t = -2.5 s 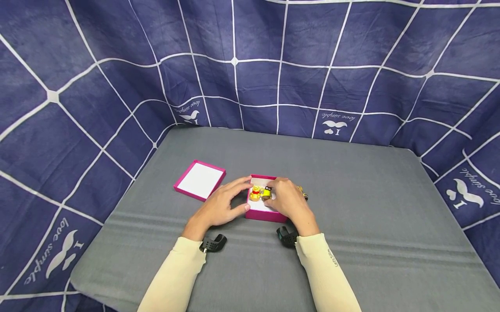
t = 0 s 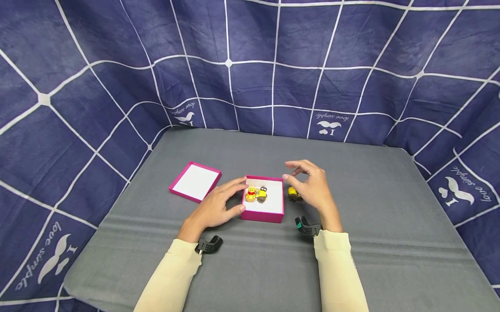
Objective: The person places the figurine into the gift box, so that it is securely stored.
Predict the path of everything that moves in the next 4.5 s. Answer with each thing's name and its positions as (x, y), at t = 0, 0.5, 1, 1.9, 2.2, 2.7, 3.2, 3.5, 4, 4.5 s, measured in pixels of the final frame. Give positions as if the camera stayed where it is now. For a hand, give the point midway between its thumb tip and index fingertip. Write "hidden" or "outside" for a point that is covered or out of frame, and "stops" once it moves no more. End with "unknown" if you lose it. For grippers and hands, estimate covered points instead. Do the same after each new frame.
right hand: (283, 171) (292, 170) (295, 173) (299, 182) (298, 184) (296, 189) (293, 194) stops

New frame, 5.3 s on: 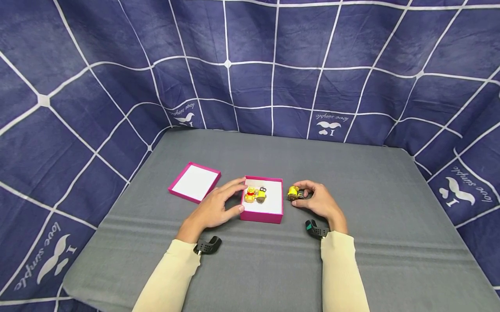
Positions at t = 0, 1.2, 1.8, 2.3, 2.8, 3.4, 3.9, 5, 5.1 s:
yellow and dark minion figurine: (295, 192) (296, 190) (297, 188) (299, 186) (299, 185) (299, 181) (298, 179) (292, 179) (292, 179)
right hand: (291, 197) (293, 194) (294, 190) (295, 189) (296, 187) (295, 182) (296, 181) (289, 182) (289, 182)

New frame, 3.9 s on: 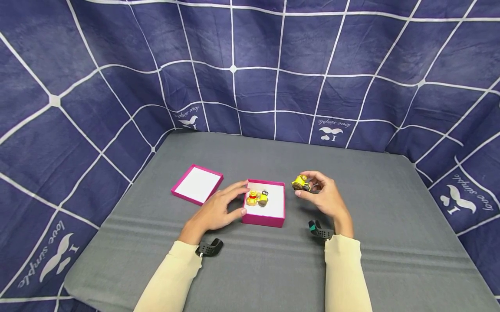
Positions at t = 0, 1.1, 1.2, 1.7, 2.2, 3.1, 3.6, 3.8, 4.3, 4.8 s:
yellow and dark minion figurine: (301, 184) (294, 183) (295, 183) (292, 184) (286, 186) (272, 191) (266, 194) (265, 197) (263, 200) (262, 202)
right hand: (298, 185) (292, 186) (292, 186) (289, 186) (284, 188) (268, 195) (261, 199) (259, 201) (258, 205) (257, 206)

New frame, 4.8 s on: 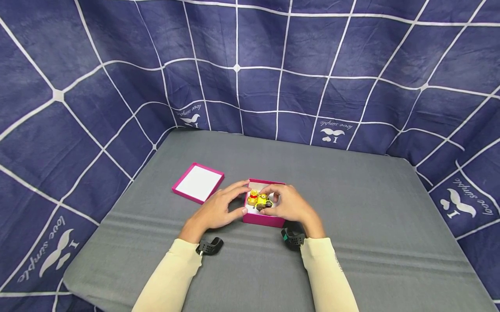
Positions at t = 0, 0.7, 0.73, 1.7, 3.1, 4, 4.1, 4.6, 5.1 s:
right hand: (258, 206) (257, 207) (257, 207) (255, 210) (258, 210) (258, 205) (258, 205) (258, 199) (255, 194)

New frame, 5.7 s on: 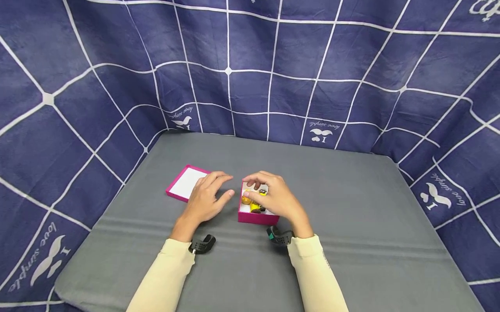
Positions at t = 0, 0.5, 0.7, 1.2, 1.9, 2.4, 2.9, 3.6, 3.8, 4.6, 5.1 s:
pink gift box lid with white interior: (188, 184) (188, 184) (188, 184) (188, 184) (188, 184) (191, 184) (191, 185) (192, 182) (191, 182) (192, 172) (198, 166)
left hand: (229, 186) (212, 175) (204, 173) (183, 176) (178, 182) (175, 188) (177, 190) (178, 187) (177, 186) (177, 180) (181, 175)
right hand: (241, 190) (227, 181) (218, 181) (200, 185) (199, 195) (200, 197) (201, 197) (202, 195) (202, 195) (203, 186) (208, 181)

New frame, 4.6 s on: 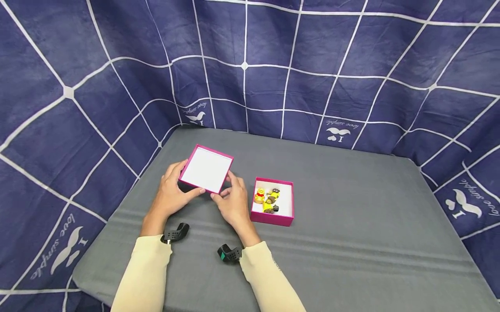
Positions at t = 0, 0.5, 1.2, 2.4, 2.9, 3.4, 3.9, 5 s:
pink gift box lid with white interior: (206, 169) (212, 163) (233, 152) (281, 147) (283, 153) (283, 159) (279, 166) (280, 177)
left hand: (190, 176) (195, 172) (215, 160) (256, 157) (257, 165) (255, 172) (253, 180) (256, 191)
right hand: (216, 183) (221, 178) (241, 168) (283, 172) (287, 182) (289, 185) (288, 190) (293, 193)

